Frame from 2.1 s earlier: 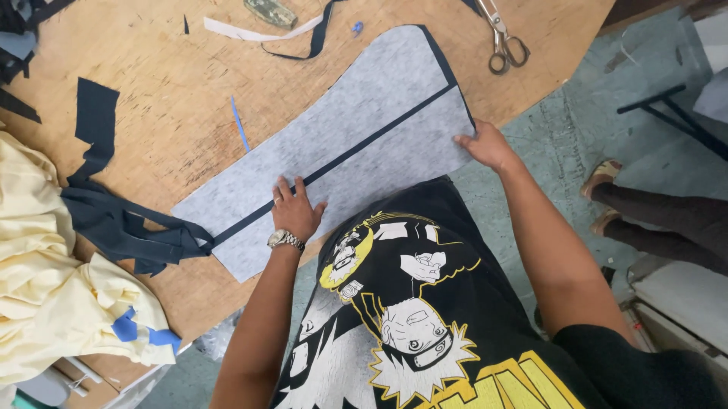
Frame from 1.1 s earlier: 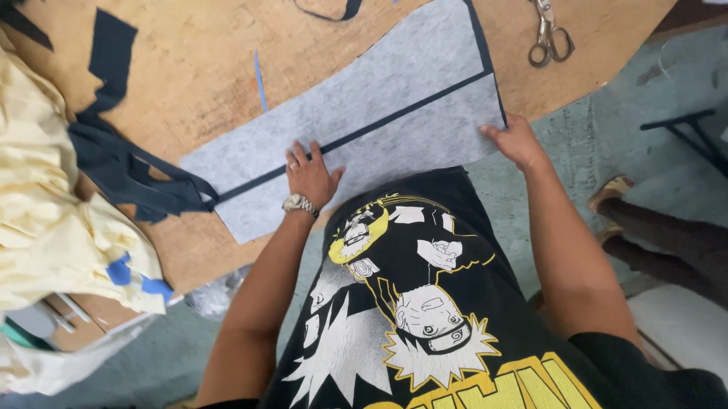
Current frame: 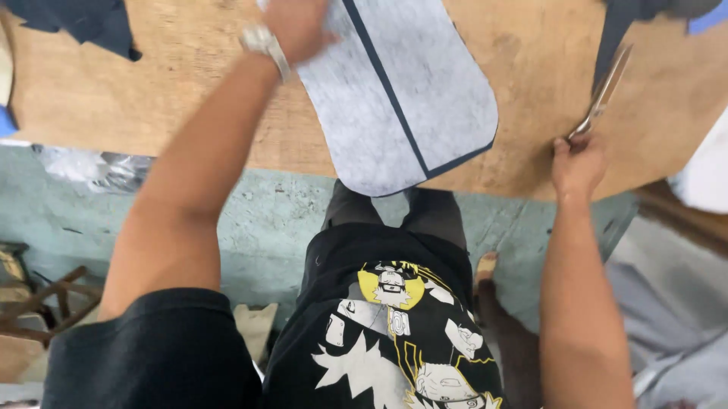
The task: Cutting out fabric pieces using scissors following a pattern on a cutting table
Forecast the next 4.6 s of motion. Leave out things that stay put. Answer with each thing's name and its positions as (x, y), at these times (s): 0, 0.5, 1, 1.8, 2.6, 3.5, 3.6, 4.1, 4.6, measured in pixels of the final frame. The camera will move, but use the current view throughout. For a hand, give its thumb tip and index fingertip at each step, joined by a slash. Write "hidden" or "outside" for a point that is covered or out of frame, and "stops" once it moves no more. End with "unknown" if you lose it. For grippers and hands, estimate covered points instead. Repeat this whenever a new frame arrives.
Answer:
metal tailor's scissors: (594, 110) (593, 123) (591, 144) (493, 227) (466, 216) (451, 222) (450, 221) (539, 210) (607, 180)
wide grey fabric panel with dark stripe: (409, 51) (408, 41) (400, 50) (452, 108) (451, 118) (443, 105) (442, 104) (435, 95) (402, 25)
left hand: (350, 51)/outside (412, 163)/(390, 122) (417, 161)/(392, 126) (410, 178)/(411, 159) (411, 180)/(407, 177) (409, 180)/(405, 183) (410, 180)/(405, 185) (407, 182)/(404, 184) (436, 190)/(432, 188)
right hand: (562, 138)/(577, 140) (559, 153)/(574, 142) (564, 158)/(580, 150) (507, 225)/(494, 232) (457, 232)/(468, 231) (456, 236)/(464, 233) (456, 237)/(464, 233) (542, 211)/(534, 217) (560, 164)/(572, 176)

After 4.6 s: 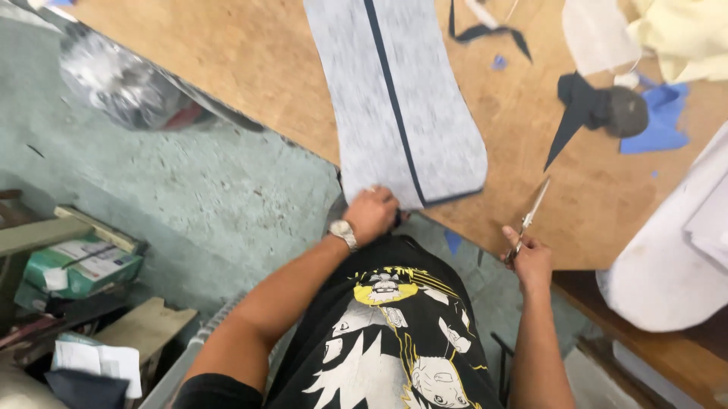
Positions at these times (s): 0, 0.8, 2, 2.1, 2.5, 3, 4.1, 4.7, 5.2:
metal tailor's scissors: (528, 219) (551, 129) (551, 129) (551, 129) (551, 129) (551, 129) (567, 180) (466, 222) (444, 197)
wide grey fabric panel with dark stripe: (412, 68) (432, 102) (408, 88) (411, 84) (408, 76) (414, 77) (441, 108) (459, 165) (457, 165)
right hand: (503, 227)/(511, 244) (430, 190)/(449, 183) (440, 208)/(448, 203) (439, 207)/(449, 200) (427, 198)/(442, 189) (451, 189)/(468, 185) (527, 216)/(540, 214) (478, 267)/(477, 277) (440, 251)/(452, 251)

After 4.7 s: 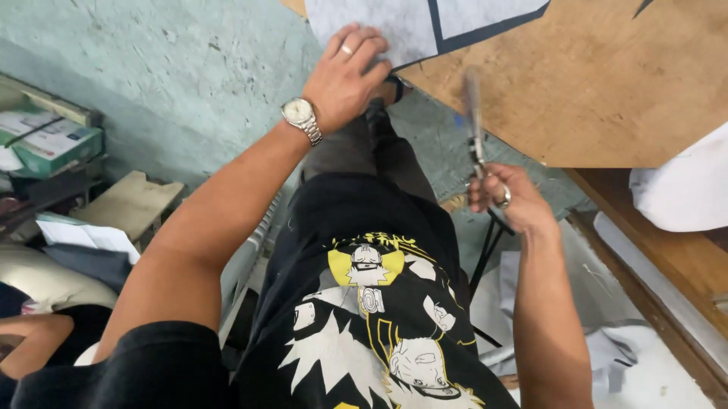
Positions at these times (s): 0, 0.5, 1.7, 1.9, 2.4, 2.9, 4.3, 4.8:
metal tailor's scissors: (477, 142) (444, 100) (439, 68) (437, 74) (434, 73) (437, 66) outside outside
wide grey fabric panel with dark stripe: (483, 14) (479, 14) outside (482, 4) (480, 14) (481, 13) hidden outside
left hand: (383, 68)/(387, 62) (384, 57)/(382, 55) stops
right hand: (482, 177)/(478, 187) (435, 152)/(452, 151) (426, 145)/(454, 146) (427, 146)/(453, 145) (424, 144)/(453, 147) (424, 145)/(454, 149) (408, 90)/(441, 96) (402, 68)/(439, 74)

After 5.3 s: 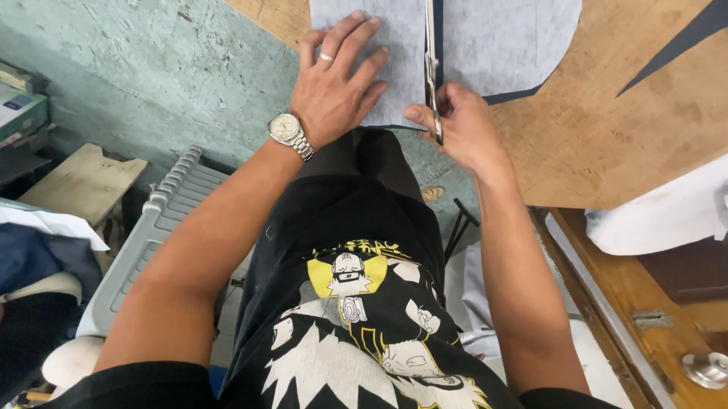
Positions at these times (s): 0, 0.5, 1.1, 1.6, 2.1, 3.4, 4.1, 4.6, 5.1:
metal tailor's scissors: (432, 62) (428, 22) outside outside outside outside outside outside hidden
wide grey fabric panel with dark stripe: (500, 40) (505, 9) outside outside outside outside outside outside outside
left hand: (387, 78)/(384, 52) (386, 77)/(382, 51) (383, 85)/(380, 55) (383, 86)/(385, 58) (379, 93)/(380, 63) (374, 90)/(372, 69) (382, 126)/(378, 87) (386, 119)/(381, 88) (385, 110)/(384, 83)
right hand: (401, 109)/(433, 115) (398, 72)/(435, 84) (392, 27)/(430, 44) outside/(421, 20) outside outside outside outside outside

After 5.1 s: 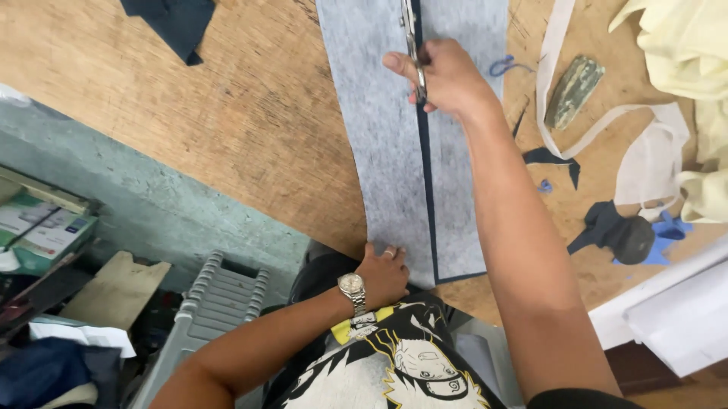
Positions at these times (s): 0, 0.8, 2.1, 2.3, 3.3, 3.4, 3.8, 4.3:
metal tailor's scissors: (411, 32) (411, 18) (503, 279) (506, 266) (521, 284) (521, 284) hidden hidden
wide grey fabric panel with dark stripe: (466, 40) (473, 37) (457, 175) (457, 175) (468, 109) (487, 128) (472, 164) (457, 191)
narrow grey fabric strip: hidden hidden (349, 141) (354, 164) (361, 175) stops
left hand: (409, 292)/(405, 269) (415, 288)/(410, 268) (370, 192)/(373, 144) (382, 229)/(384, 189) outside outside (362, 5)/outside outside
right hand: (383, 56)/(406, 73) (380, 21)/(409, 38) (477, 282)/(487, 292) (484, 279)/(493, 278) (495, 254)/(501, 261) (517, 269)/(532, 278) (538, 266)/(539, 275) (495, 281)/(498, 284)

